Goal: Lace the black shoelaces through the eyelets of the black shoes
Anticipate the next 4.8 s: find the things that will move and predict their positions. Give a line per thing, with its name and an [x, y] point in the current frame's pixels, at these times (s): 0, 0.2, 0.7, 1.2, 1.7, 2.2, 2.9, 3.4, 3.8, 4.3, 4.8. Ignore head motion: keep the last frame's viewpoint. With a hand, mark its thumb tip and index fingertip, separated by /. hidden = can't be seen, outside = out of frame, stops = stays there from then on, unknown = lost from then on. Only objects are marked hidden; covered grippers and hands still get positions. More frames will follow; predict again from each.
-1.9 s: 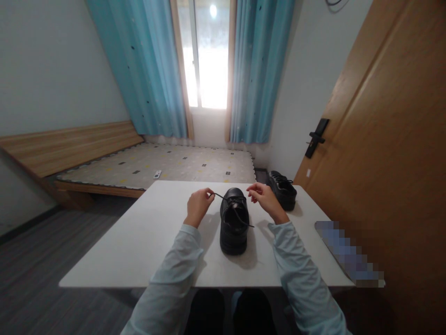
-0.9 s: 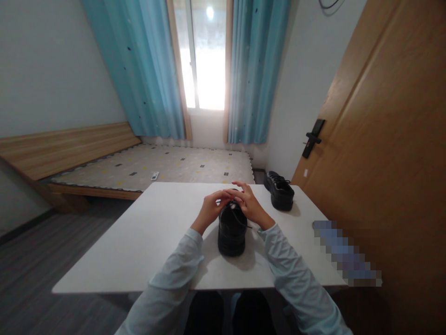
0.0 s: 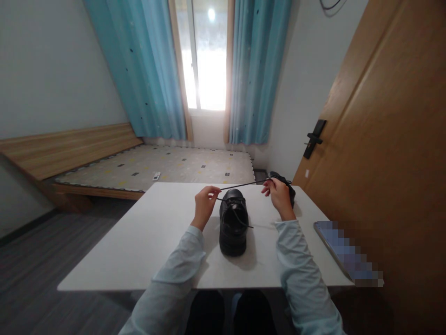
black shoelace: [229, 195] [236, 194] [246, 201] [246, 201] [246, 202] [246, 202] [245, 203] [245, 202] [245, 202] [245, 202] [245, 199]
left hand: [219, 192]/[221, 192] [226, 194]/[229, 193] [238, 207]/[245, 204] [240, 208]/[244, 202] [240, 207]/[242, 206] [240, 207]/[242, 207] [240, 205]/[243, 202] [240, 198]/[239, 202] stops
right hand: [267, 178]/[263, 186] [265, 178]/[262, 192] [250, 195]/[253, 195] [251, 199]/[251, 198] [252, 199]/[251, 200] [249, 200]/[247, 201] [250, 201]/[246, 201] [248, 202]/[248, 202] [247, 202]/[248, 203] [245, 202]/[246, 202] [252, 194]/[249, 195]

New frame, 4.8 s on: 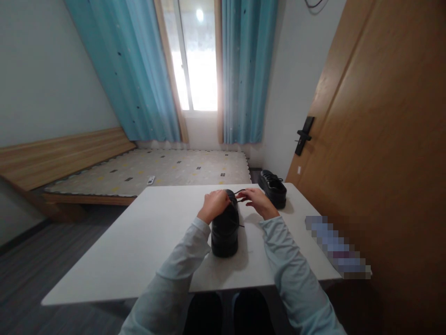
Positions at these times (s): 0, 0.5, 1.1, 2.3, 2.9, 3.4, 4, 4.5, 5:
black shoelace: [234, 199] [232, 200] [229, 198] [222, 199] [220, 199] [220, 199] [219, 201] stops
left hand: [229, 201]/[228, 203] [218, 196]/[218, 199] [211, 193]/[210, 198] [192, 187]/[192, 190] [181, 184]/[180, 187] [177, 185]/[176, 186] [179, 180]/[179, 181] [201, 191]/[201, 188] [214, 202]/[214, 201]
right hand: [242, 194]/[239, 196] [240, 197]/[240, 198] [248, 188]/[250, 190] [239, 201]/[241, 203] [236, 201]/[237, 201] [234, 201]/[236, 199] [235, 190]/[234, 192] [224, 198]/[223, 201] [224, 199]/[221, 203]

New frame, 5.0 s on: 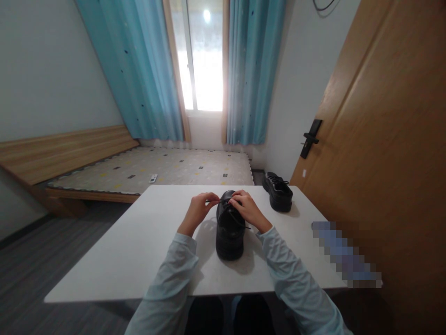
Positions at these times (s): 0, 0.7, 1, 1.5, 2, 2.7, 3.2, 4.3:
black shoelace: [224, 203] [225, 205] [226, 206] [226, 206] [228, 207] [229, 204] [232, 203] [241, 199]
left hand: [220, 203]/[221, 202] [222, 205]/[223, 205] [224, 204]/[222, 206] [224, 207]/[223, 207] [225, 207]/[224, 208] [222, 200]/[221, 202] [223, 200]/[220, 203] [235, 210]/[237, 207]
right hand: [230, 200]/[228, 204] [230, 201]/[227, 205] [230, 199]/[227, 203] [230, 204]/[227, 204] [231, 208]/[227, 206] [232, 203]/[230, 204] [241, 192]/[241, 194] [259, 178]/[260, 184]

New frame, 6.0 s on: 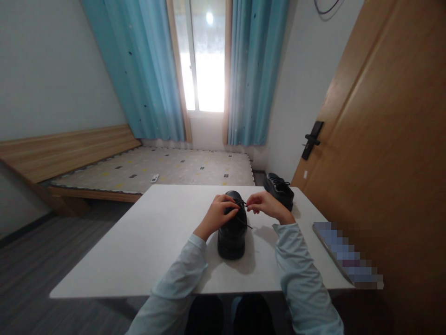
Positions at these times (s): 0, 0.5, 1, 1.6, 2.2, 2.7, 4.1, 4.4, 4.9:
left hand: [237, 210]/[240, 209] [237, 210]/[239, 208] [238, 211]/[239, 209] [237, 211]/[238, 210] [235, 206]/[235, 208] [234, 201]/[235, 204] [224, 196]/[225, 199] [226, 198]/[223, 199] [230, 201]/[228, 202]
right hand: [247, 209]/[247, 208] [244, 208]/[245, 207] [242, 207]/[243, 204] [240, 214]/[239, 205] [242, 214]/[239, 200] [242, 214]/[239, 203] [245, 199]/[246, 200] [242, 198]/[243, 199] [237, 198]/[240, 200]

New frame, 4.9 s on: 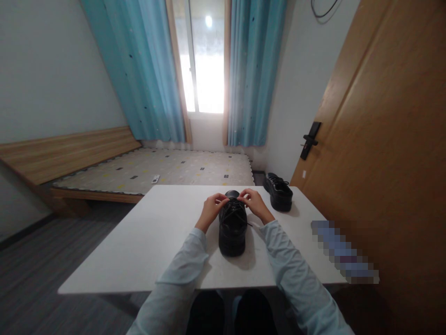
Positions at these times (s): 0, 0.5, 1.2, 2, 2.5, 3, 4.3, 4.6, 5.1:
right hand: [236, 197]/[239, 199] [240, 197]/[241, 199] [241, 199]/[245, 201] [243, 202]/[240, 203] [239, 202]/[241, 204] [244, 203]/[245, 205] [237, 204]/[242, 206] [240, 203]/[245, 204] [243, 204]/[248, 204]

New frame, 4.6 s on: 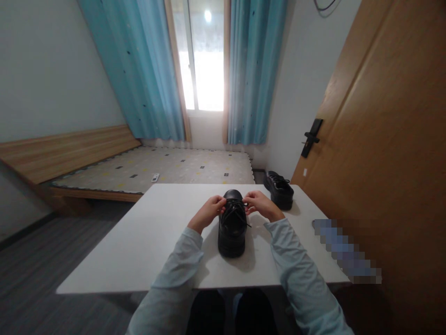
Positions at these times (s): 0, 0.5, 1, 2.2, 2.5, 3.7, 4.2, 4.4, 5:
right hand: [240, 201]/[245, 202] [243, 202]/[248, 202] [244, 206]/[250, 204] [235, 202]/[239, 203] [237, 202]/[241, 204] [245, 207]/[247, 206] [231, 198]/[239, 204] [232, 200]/[240, 205] [239, 200]/[245, 203]

